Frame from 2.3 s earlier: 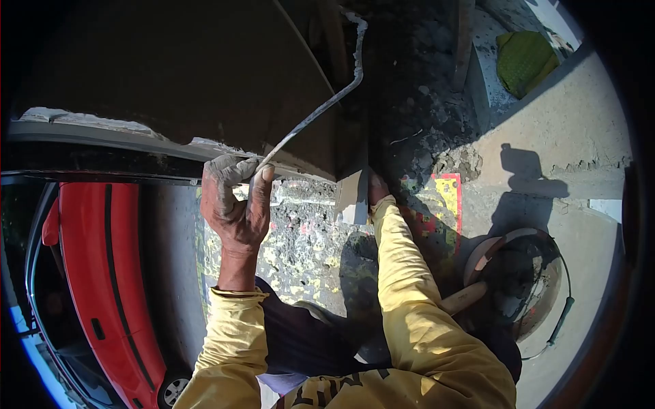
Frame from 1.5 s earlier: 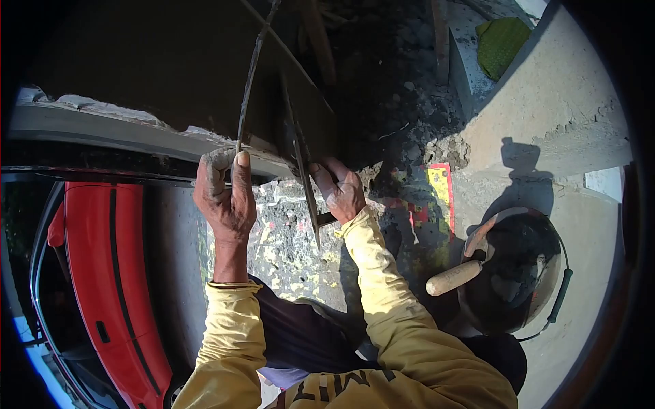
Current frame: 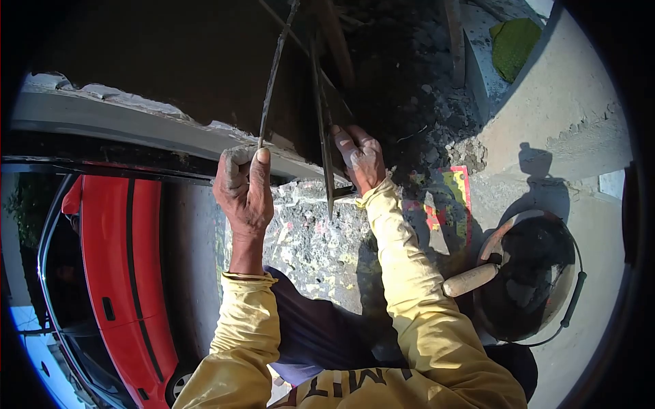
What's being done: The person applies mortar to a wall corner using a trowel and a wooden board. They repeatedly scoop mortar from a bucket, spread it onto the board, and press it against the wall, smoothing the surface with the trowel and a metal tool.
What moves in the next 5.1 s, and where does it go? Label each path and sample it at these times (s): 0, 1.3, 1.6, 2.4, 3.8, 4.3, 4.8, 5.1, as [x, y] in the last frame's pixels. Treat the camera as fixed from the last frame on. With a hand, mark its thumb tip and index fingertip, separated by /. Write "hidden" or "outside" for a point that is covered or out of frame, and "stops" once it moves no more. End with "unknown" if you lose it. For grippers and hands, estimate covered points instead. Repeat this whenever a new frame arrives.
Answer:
rectangular plastering trowel: [324, 133] [350, 149] [333, 177] [332, 217] [360, 177] [350, 165] [363, 182] [353, 169]
bent metal rod: [274, 70] [270, 82] [266, 81] [264, 86] [264, 97] stops
right hand: [337, 140]/[337, 139] [355, 147]/[355, 155] [345, 182]/[344, 184] [339, 227]/[338, 227] [370, 161]/[369, 164] [358, 165]/[356, 167] [372, 174]/[368, 180] [352, 175]/[359, 172]

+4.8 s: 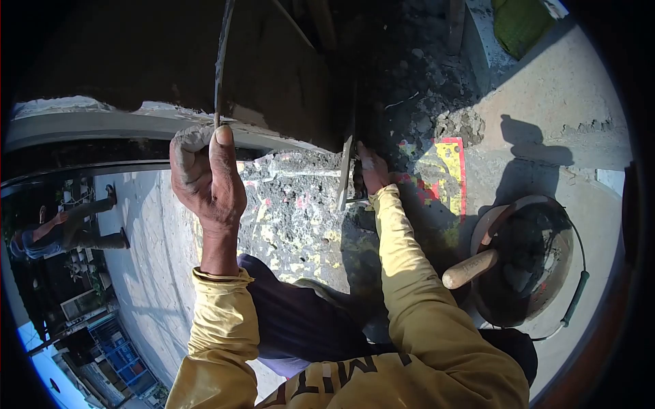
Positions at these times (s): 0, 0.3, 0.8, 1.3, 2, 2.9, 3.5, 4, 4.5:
rectangular plastering trowel: [348, 153] [335, 139] [347, 160] [331, 135] [340, 143] [343, 168] [318, 156] [335, 136] [292, 130]
bent metal rod: [221, 56] [223, 59] [218, 60] [223, 64] [224, 75] [224, 85] [224, 71] [233, 52] [235, 31]
right hand: [358, 144]/[353, 151] [334, 145]/[342, 142] [358, 156]/[351, 161] [342, 123]/[335, 136] [350, 138]/[347, 140] [356, 161]/[353, 158] [332, 156]/[325, 158] [346, 121]/[340, 134] [314, 124]/[304, 118]

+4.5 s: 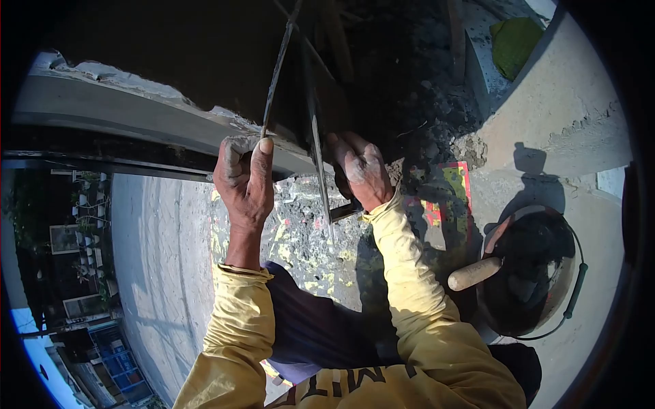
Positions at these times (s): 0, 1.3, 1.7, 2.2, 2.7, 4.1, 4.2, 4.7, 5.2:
rectangular plastering trowel: [318, 148] [331, 108] [333, 167] [315, 129] [344, 125] [345, 128] [334, 125] [365, 158] [321, 168]
bent metal rod: [279, 63] [278, 59] [274, 58] [277, 57] [278, 58] [279, 65] [281, 65] [276, 76] [274, 82]
right hand: [337, 143]/[328, 139] [343, 91]/[335, 102] [350, 176]/[339, 181] [334, 127]/[331, 127] [355, 110]/[346, 123] [355, 115]/[351, 133] [349, 103]/[342, 122] [374, 149]/[367, 160] [336, 172]/[333, 170]

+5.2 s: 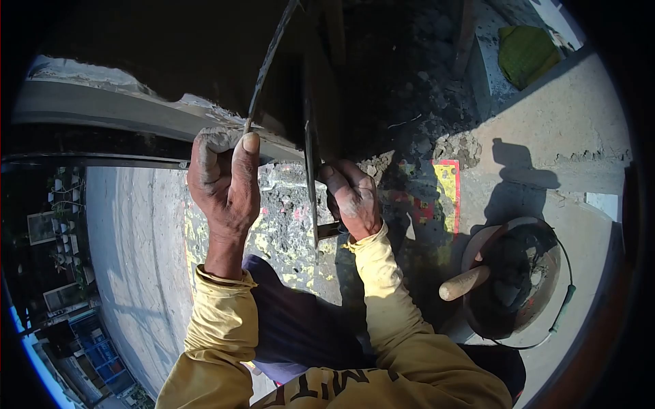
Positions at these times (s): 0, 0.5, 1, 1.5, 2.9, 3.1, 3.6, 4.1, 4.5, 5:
rectangular plastering trowel: [311, 164] [321, 147] [344, 165] [317, 159] [341, 146] [330, 131] [362, 153] [342, 135] [316, 125] [361, 151]
bent metal rod: [266, 61] [264, 69] [262, 72] [264, 77] [259, 80] [260, 77] [261, 74] [264, 72] [267, 58] [267, 62]
right hand: [329, 170]/[324, 166] [332, 154]/[329, 158] [358, 156]/[348, 161] [337, 142]/[322, 146] [351, 136]/[341, 146] [343, 125]/[333, 137] [377, 142]/[364, 152] [350, 120]/[343, 133] [332, 128]/[326, 135] [372, 146]/[362, 156]

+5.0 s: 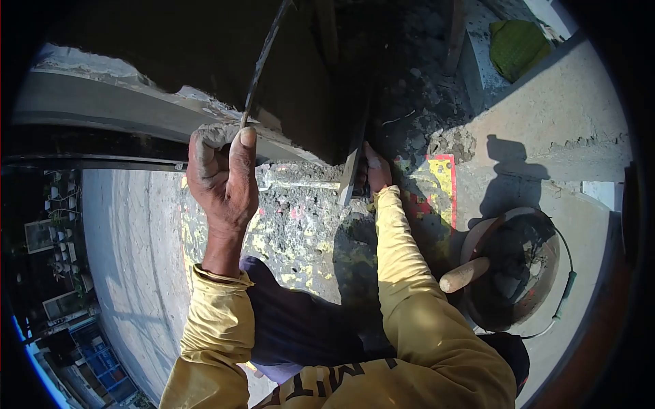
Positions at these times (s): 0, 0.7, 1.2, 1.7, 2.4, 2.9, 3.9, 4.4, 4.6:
rectangular plastering trowel: [356, 148] [343, 168] [332, 138] [359, 157] [335, 127] [296, 157] [175, 131] [267, 121] [175, 76]
bent metal rod: [262, 58] [256, 70] [260, 71] [258, 69] [265, 64] [275, 34] hidden hidden hidden
left hand: [245, 134]/[240, 133] [241, 136]/[241, 130] [243, 136]/[240, 134] [246, 134]/[241, 135] [249, 135]/[242, 136] [244, 133]/[242, 140] [148, 178]/[154, 168] [148, 178]/[155, 170] [155, 172]/[163, 163]
right hand: [367, 143]/[357, 153] [352, 175]/[342, 182] [344, 128]/[334, 141] [373, 144]/[365, 145] [344, 113]/[337, 127] [320, 164]/[312, 148] [200, 109]/[228, 142] [315, 68]/[285, 105] outside/[199, 14]

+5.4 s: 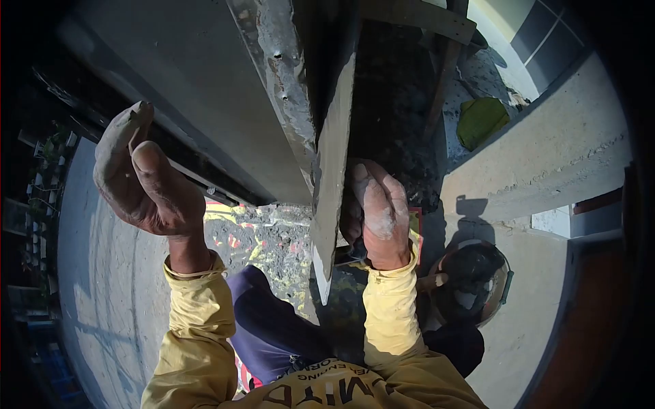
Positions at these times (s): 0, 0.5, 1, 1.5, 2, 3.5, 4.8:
rectangular plastering trowel: [334, 164] [348, 168] [343, 138] [350, 123] [363, 130] [354, 156] [278, 23]
right hand: [359, 167]/[345, 168] [371, 151]/[369, 149] [367, 98]/[349, 113] [369, 113]/[358, 126] [385, 134]/[367, 140] [370, 147]/[356, 154] [357, 94]/[358, 83]

